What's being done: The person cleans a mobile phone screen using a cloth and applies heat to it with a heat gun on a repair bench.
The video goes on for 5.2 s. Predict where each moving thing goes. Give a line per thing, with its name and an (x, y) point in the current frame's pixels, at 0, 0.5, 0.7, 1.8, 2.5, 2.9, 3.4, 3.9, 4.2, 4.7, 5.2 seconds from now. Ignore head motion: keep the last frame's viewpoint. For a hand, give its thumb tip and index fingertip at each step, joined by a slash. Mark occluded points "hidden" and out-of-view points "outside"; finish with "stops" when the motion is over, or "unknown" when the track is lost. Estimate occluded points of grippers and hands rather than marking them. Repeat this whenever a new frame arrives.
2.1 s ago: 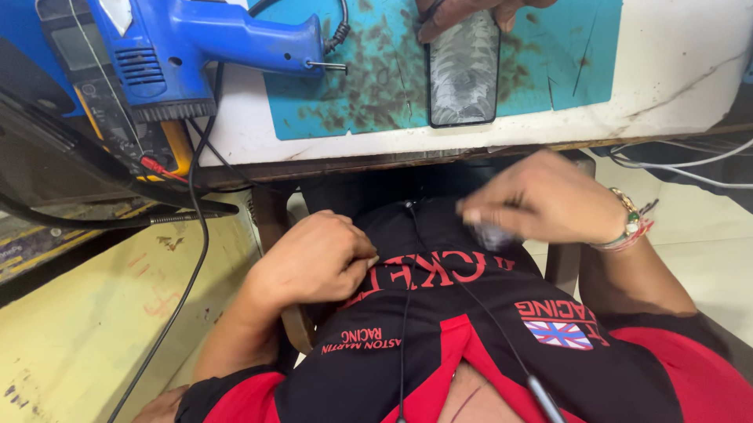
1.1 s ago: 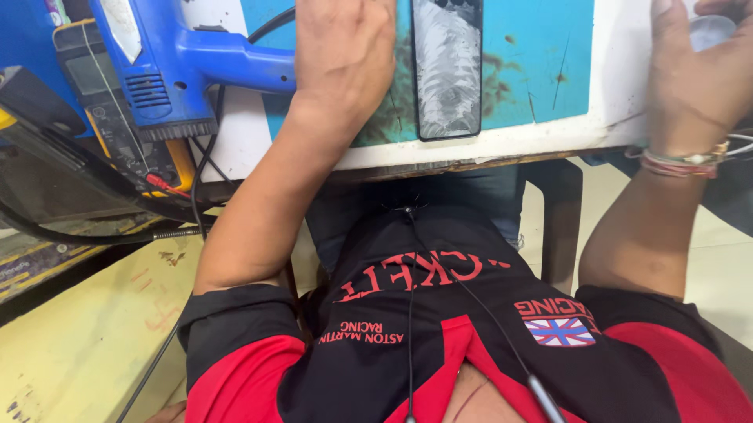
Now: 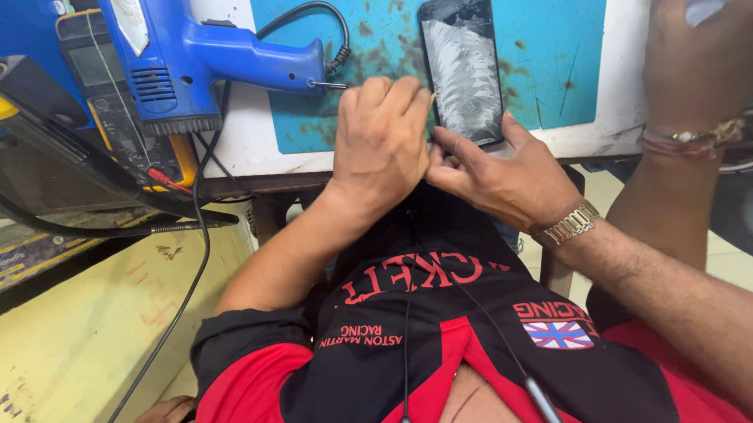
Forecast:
small round wire spool: (704, 9) (676, 79) (642, 141) (528, 176) (520, 172) (522, 160) (537, 135) (561, 123) (505, 186) (557, 121) (592, 10)
left hand: (430, 140)/(428, 92) (417, 213)/(413, 210) (417, 217)/(420, 196) (358, 164)/(384, 182) (349, 135)/(380, 146) (412, 137)/(427, 71) (430, 133)/(451, 133) (399, 177)/(417, 181) (385, 111)/(410, 116) (432, 93)/(417, 111) (414, 50)/outside
right hand: (505, 111)/(443, 118) (513, 111)/(449, 141) (513, 113)/(449, 138) (508, 157)/(524, 155) (494, 162)/(507, 146) (499, 151)/(518, 136) (531, 112)/(547, 110) (563, 93)/(569, 94) (492, 178)/(495, 157) (499, 186)/(464, 159) (493, 143)/(443, 124)

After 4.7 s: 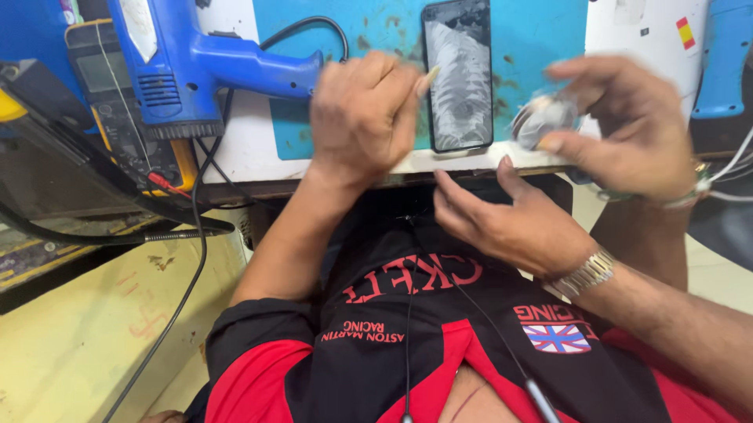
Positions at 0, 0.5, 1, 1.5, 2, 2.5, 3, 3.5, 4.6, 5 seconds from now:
black phone screen: (458, 76) (458, 76) (458, 76) (458, 76) (458, 76) (458, 76) (458, 76) (458, 76) (473, 65) (471, 75)
small round wire spool: (546, 122) (575, 17) (538, 2) (544, 56) (543, 106) (541, 156) (514, 209) (619, 111) (633, 69) (633, 69)
clear glass screen panel: (458, 79) (458, 79) (458, 79) (458, 79) (458, 79) (458, 79) (458, 79) (458, 79) (471, 66) (467, 77)
left hand: (426, 94)/(412, 111) (409, 55)/outside (402, 72)/(407, 13) (419, 117)/(419, 67) (411, 151)/(419, 107) (395, 192)/(404, 161) (424, 200)/(431, 175) (371, 241)/(376, 215) (467, 137)/(427, 53) (453, 142)/(423, 60)
right hand: (492, 185)/(457, 159) (485, 145)/(437, 125) (494, 113)/(439, 109) (485, 122)/(462, 101) (523, 129)/(526, 115) (511, 175)/(507, 146) (487, 228)/(481, 193) (586, 113)/(594, 94) (582, 88)/(669, 25) (503, 97)/(509, 58)

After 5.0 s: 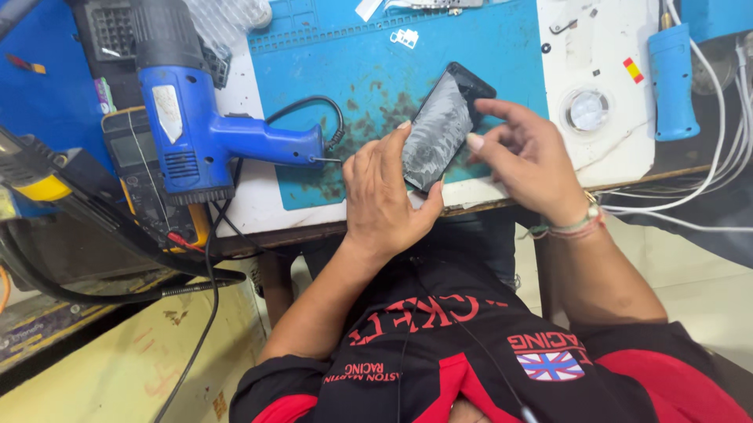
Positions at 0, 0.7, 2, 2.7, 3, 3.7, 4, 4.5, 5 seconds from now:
clear glass screen panel: (442, 129) (433, 127) (515, 116) (569, 91) stops
light blue rotary glue remover tool: (672, 82) (672, 82) (672, 82) (675, 83) (685, 94) (687, 91) (682, 86) (547, 217) (534, 211)
left hand: (437, 184)/(402, 120) (440, 184)/(380, 107) (486, 159)/(470, 105) (442, 186)/(392, 127) (436, 187)/(392, 130) (434, 188)/(383, 136) (432, 192)/(382, 139) (420, 189)/(379, 137) (417, 192)/(376, 148)
right hand: (475, 143)/(477, 110) (459, 92)/(447, 83) (514, 148)/(520, 137) (653, 100)/(683, 73) (677, 111)/(702, 87) (668, 102)/(700, 83) (663, 96)/(683, 77) (536, 218)/(540, 183) (513, 214)/(544, 196)

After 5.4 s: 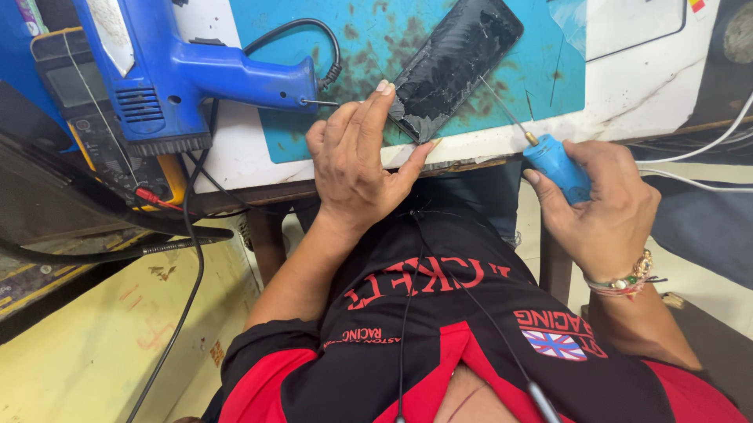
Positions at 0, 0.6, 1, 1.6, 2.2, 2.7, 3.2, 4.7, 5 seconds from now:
light blue rotary glue remover tool: (558, 170) (547, 174) (538, 180) (515, 192) (528, 192) (519, 195) (513, 197) (498, 204) (516, 185)
left hand: (428, 144)/(386, 89) (427, 145)/(388, 89) (428, 143)/(389, 93) (429, 143)/(396, 106) (436, 149)/(394, 84) (438, 151)/(396, 87) (438, 153)/(398, 87) (439, 159)/(399, 91) (438, 164)/(408, 117)
right hand: (533, 175)/(570, 155) (522, 177)/(558, 159) (514, 183)/(548, 162) (493, 199)/(524, 170) (507, 194)/(537, 168) (497, 199)/(527, 172) (490, 203)/(519, 175) (482, 210)/(501, 186) (514, 185)/(519, 151)

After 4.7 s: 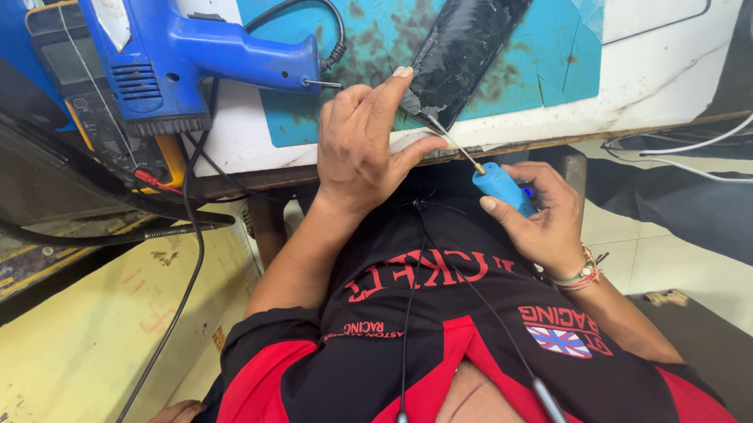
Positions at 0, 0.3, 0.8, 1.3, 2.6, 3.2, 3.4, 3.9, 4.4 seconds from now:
black phone screen: (466, 55) (461, 59) (429, 46) stops
light blue rotary glue remover tool: (505, 193) (523, 173) (561, 119) (549, 171) (527, 175) (520, 178) (516, 177) (512, 178) (509, 179)
left hand: (445, 145)/(404, 71) (443, 150)/(414, 99) (473, 182)/(470, 140) (456, 131)/(457, 59) (456, 130)/(453, 60) (455, 131)/(452, 61) (454, 131)/(452, 61) (455, 132)/(452, 62) (460, 151)/(451, 62)
right hand: (487, 200)/(508, 175) (522, 173)/(528, 138) (544, 122)/(569, 88) (523, 175)/(560, 153) (504, 178)/(534, 156) (498, 182)/(526, 159) (495, 183)/(522, 159) (490, 185)/(517, 160) (487, 185)/(516, 159)

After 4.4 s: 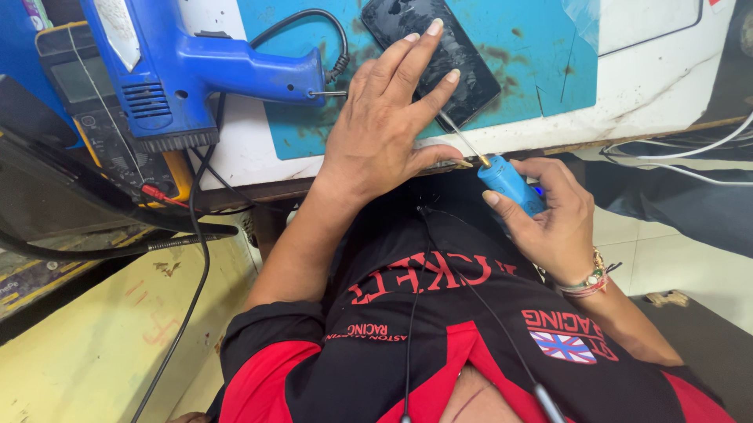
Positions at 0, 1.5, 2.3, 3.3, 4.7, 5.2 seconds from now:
black phone screen: (429, 59) (449, 56) (468, 74) (465, 84) (464, 75) (466, 75)
light blue rotary glue remover tool: (511, 187) (550, 191) (569, 171) (544, 178) (515, 190) (531, 241)
left hand: (462, 161)/(452, 75) (432, 105)/outside (441, 140)/(401, 73) (442, 143)/(402, 101) (452, 150)/(404, 77) (431, 237)/(434, 232)
right hand: (488, 193)/(516, 167) (547, 187)/(556, 160) (542, 171)/(583, 155) (519, 181)/(555, 161) (493, 194)/(521, 164) (525, 271)/(511, 228)

